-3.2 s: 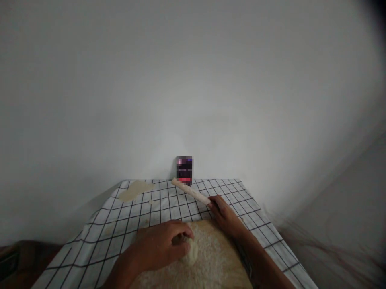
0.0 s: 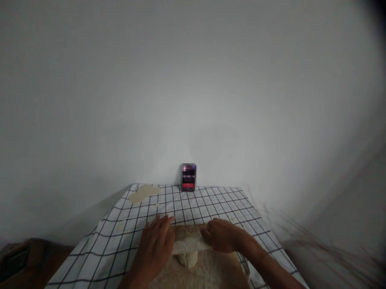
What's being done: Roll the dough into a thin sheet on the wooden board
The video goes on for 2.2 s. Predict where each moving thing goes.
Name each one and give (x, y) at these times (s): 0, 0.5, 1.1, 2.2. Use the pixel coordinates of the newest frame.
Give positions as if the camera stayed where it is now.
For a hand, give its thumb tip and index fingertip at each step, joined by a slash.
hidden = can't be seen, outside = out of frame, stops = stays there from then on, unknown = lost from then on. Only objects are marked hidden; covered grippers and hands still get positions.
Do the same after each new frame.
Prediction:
wooden rolling pin: (189, 245) (192, 251) (189, 286) (188, 243)
left hand: (165, 233)/(174, 223) (168, 239)/(177, 224) (164, 256)/(175, 245) (166, 229)/(173, 220)

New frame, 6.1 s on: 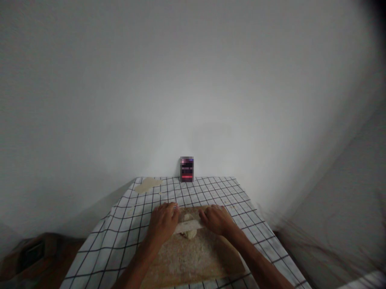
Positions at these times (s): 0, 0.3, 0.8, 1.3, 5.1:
wooden rolling pin: (188, 226) (191, 234) (190, 222) (189, 229) (189, 222)
left hand: (176, 208)/(178, 207) (177, 219)/(180, 209) (174, 210)/(176, 201) (175, 220)/(180, 213) (177, 210)/(179, 212)
right hand: (202, 210)/(206, 219) (206, 221)/(206, 232) (200, 209)/(206, 216) (204, 216)/(206, 227) (202, 209)/(208, 218)

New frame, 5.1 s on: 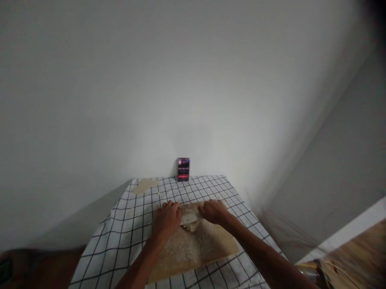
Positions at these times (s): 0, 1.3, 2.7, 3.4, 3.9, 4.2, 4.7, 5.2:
wooden rolling pin: (189, 218) (190, 216) (192, 220) (193, 223) (193, 222) (195, 229) (194, 236) (181, 218)
left hand: (177, 208)/(179, 210) (179, 213)/(180, 201) (180, 212)/(179, 201) (182, 215)/(182, 203) (182, 216)/(181, 204) (185, 225)/(184, 211) (185, 234)/(186, 217) (175, 214)/(177, 207)
right hand: (200, 205)/(205, 213) (204, 207)/(208, 215) (202, 208)/(198, 204) (203, 211)/(197, 207) (203, 210)/(198, 207) (206, 218)/(200, 215) (202, 230)/(207, 229) (193, 197)/(195, 198)

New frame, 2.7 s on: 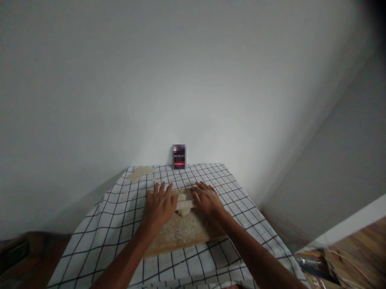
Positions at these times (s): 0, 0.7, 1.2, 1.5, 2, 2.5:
wooden rolling pin: (184, 205) (184, 208) (185, 207) (185, 213) (184, 219) (173, 203)
left hand: (172, 197)/(171, 186) (173, 200)/(174, 189) (173, 200)/(173, 190) (175, 208)/(175, 196) (175, 218)/(176, 202) (167, 199)/(170, 193)
right hand: (195, 193)/(191, 190) (195, 197)/(190, 193) (195, 196)/(191, 193) (197, 203)/(193, 200) (192, 214)/(198, 214) (185, 183)/(188, 184)

